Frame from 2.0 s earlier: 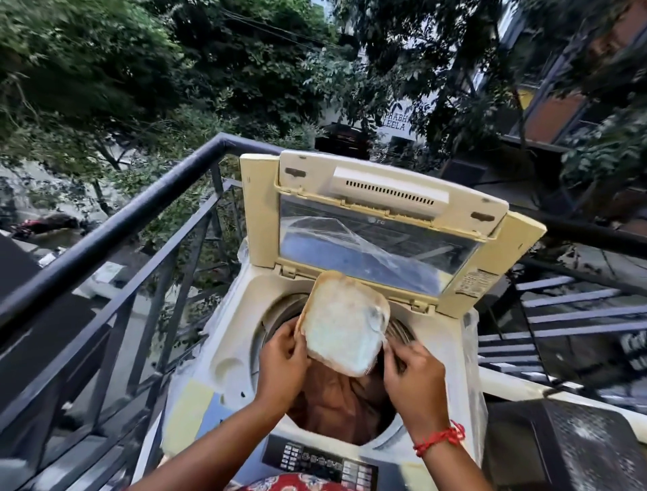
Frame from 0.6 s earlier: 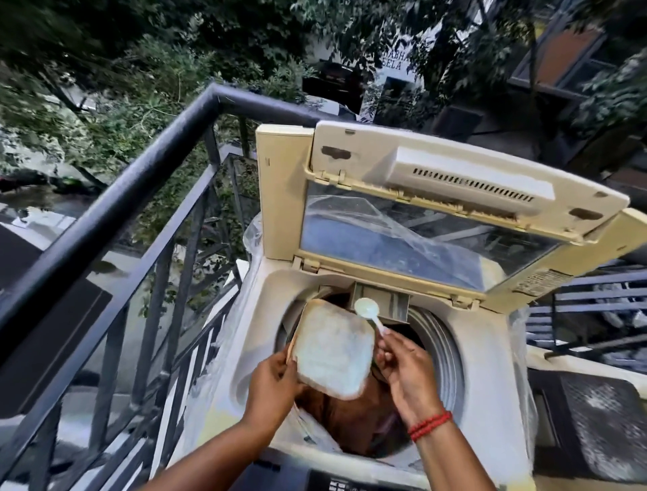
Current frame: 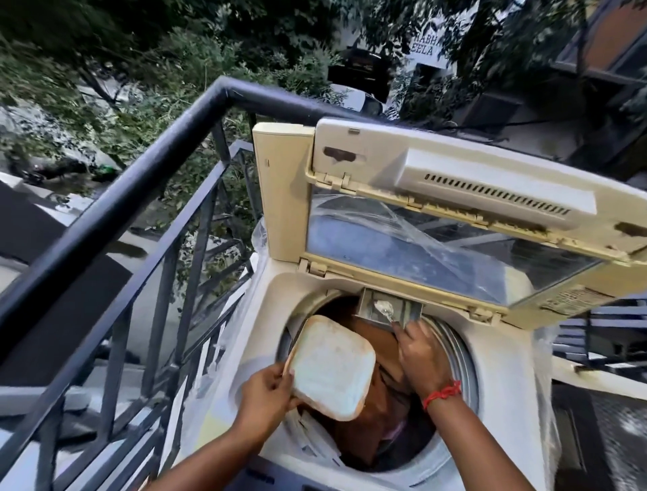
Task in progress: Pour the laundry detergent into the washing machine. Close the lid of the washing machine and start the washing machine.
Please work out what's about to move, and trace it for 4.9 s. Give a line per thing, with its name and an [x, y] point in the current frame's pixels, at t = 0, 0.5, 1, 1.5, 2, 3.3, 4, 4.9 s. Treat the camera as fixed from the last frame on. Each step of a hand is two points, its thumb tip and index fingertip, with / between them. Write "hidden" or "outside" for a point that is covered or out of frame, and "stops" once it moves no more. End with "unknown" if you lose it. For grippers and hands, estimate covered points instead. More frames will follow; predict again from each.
square plastic detergent container: [332, 366] [365, 373] [460, 402] [632, 485] outside [644, 464] stops
metal spoon: [390, 318] [374, 366] [461, 423] outside outside [637, 468] stops
left hand: [291, 373]/[298, 373] [330, 378]/[341, 372] [420, 407]/[432, 407] [605, 470]/[608, 472] outside [617, 459]/outside [461, 385]/[466, 336] [375, 346]/[381, 309]
right hand: [407, 337]/[399, 320] [396, 386]/[386, 367] [486, 452]/[477, 439] outside outside outside [480, 379]/[479, 337] [392, 345]/[401, 311]

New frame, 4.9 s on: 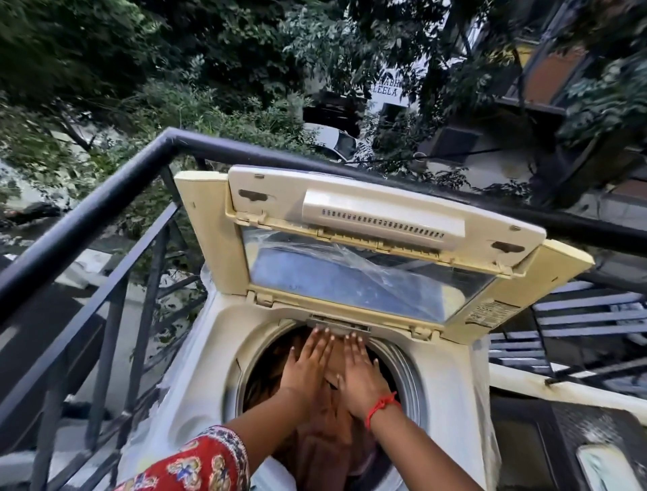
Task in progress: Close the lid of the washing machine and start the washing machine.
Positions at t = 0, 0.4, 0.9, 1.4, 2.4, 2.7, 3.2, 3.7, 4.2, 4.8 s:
folding washing machine lid with window: [362, 273] [362, 273] [362, 273] [368, 275] [348, 335] [339, 384] [333, 401] [331, 393] [331, 386] [329, 383]
left hand: [325, 372]/[329, 335] [330, 371]/[332, 330] [337, 350]/[341, 324] [383, 210]/[361, 150] [332, 395]/[313, 328] outside/[289, 432] outside outside outside/[274, 481] outside
right hand: [339, 370]/[348, 335] [338, 375]/[346, 332] [357, 330]/[365, 333] [434, 216]/[448, 179] [426, 391]/[421, 361] outside/[390, 453] outside outside outside outside

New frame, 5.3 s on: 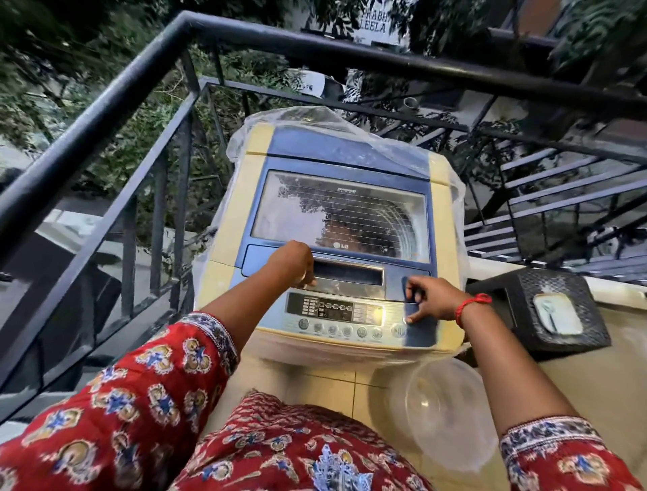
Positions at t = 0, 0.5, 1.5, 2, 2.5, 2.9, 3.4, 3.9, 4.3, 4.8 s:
left hand: [306, 275]/[306, 277] [312, 286]/[307, 281] [314, 285]/[308, 279] [313, 285]/[309, 273] [343, 265]/[346, 283] [329, 255]/[336, 282] [324, 247]/[336, 272] [324, 249]/[337, 272] [329, 248]/[344, 268] [327, 249]/[342, 270]
right hand: [408, 326]/[412, 301] [408, 327]/[412, 302] [396, 336]/[406, 301] [395, 331]/[409, 303] [369, 266]/[349, 284] [356, 263]/[338, 282] [357, 260]/[337, 273] stops

